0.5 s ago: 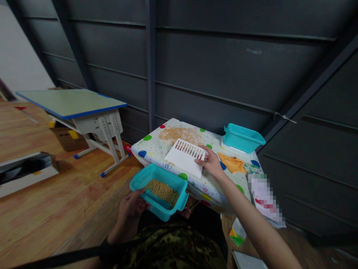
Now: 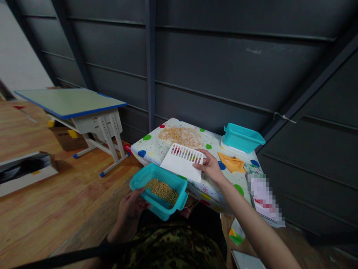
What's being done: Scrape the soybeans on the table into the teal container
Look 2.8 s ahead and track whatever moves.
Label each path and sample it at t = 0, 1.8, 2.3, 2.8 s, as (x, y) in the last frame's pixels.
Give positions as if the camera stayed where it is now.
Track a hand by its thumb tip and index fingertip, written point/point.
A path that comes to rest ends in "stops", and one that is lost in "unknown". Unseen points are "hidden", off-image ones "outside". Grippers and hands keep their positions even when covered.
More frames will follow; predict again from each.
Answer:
white slotted plastic scraper: (183, 162) (192, 154) (192, 161) (200, 144)
left hand: (146, 188)/(140, 193) (143, 190)/(138, 197) (142, 190)/(134, 196) (145, 190)/(137, 200)
right hand: (191, 165)/(195, 152) (200, 156)/(202, 145) (201, 164)/(202, 152) (207, 147)/(209, 137)

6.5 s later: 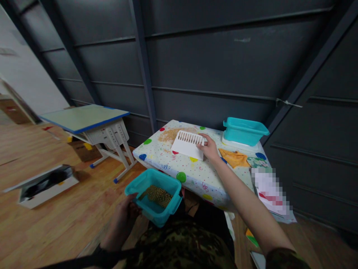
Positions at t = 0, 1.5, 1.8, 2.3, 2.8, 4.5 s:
white slotted plastic scraper: (189, 145) (182, 150) (181, 153) (177, 157) (183, 146) (176, 155)
teal plastic container: (154, 195) hidden (155, 193) (155, 191) (152, 190) (147, 187)
right hand: (197, 146)/(196, 136) (189, 152)/(191, 141) (187, 156)/(191, 144) (185, 160)/(182, 145) (187, 150)/(190, 138) (182, 157)/(182, 145)

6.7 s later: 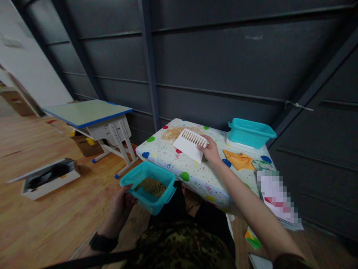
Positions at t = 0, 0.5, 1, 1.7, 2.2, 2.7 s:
white slotted plastic scraper: (191, 145) (190, 146) (188, 147) (185, 148) (183, 151) (183, 154)
right hand: (196, 147)/(199, 137) (196, 147)/(199, 138) (195, 148)/(196, 138) (190, 149)/(193, 140) (189, 153)/(191, 142) (190, 155)/(193, 144)

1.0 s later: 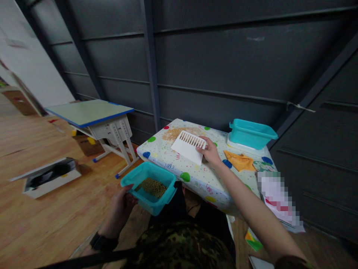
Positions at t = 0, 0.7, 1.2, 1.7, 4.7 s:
white slotted plastic scraper: (189, 147) (185, 148) (183, 152) (184, 155) (194, 144)
teal plastic container: (149, 187) (150, 187) (154, 187) (154, 188) (158, 192)
left hand: (134, 185)/(129, 189) (135, 185)/(131, 190) (139, 185)/(133, 193) (141, 184)/(133, 193) (146, 188)/(137, 197)
right hand: (195, 149)/(197, 139) (191, 150)/(194, 140) (190, 153)/(192, 142) (191, 156)/(193, 145) (203, 143)/(206, 138)

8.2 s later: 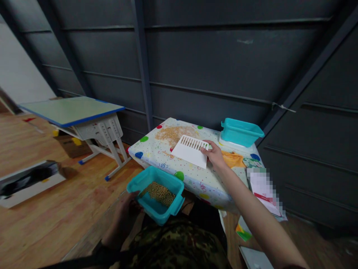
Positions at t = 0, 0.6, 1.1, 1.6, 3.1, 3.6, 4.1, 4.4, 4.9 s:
white slotted plastic scraper: (191, 151) (198, 157) (193, 158) (193, 161) (185, 157) (189, 153) (184, 154) (182, 155) (184, 150)
teal plastic container: (156, 194) (159, 194) (161, 194) (163, 195) (159, 191) (159, 191) (157, 190) stops
right hand: (199, 149)/(202, 143) (205, 155)/(209, 149) (201, 155)/(205, 148) (201, 159)/(205, 153) (190, 154)/(196, 148) (196, 150)/(201, 145) (191, 151)/(195, 145) (189, 151)/(194, 146) (191, 147)/(196, 142)

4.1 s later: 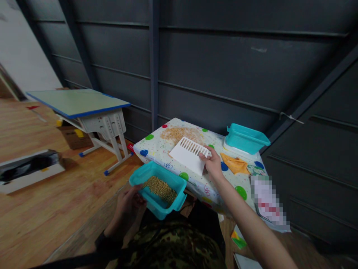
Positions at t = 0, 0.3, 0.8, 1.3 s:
right hand: (197, 153)/(201, 148) (195, 153)/(199, 149) (197, 150)/(202, 145) (191, 150)/(195, 144)

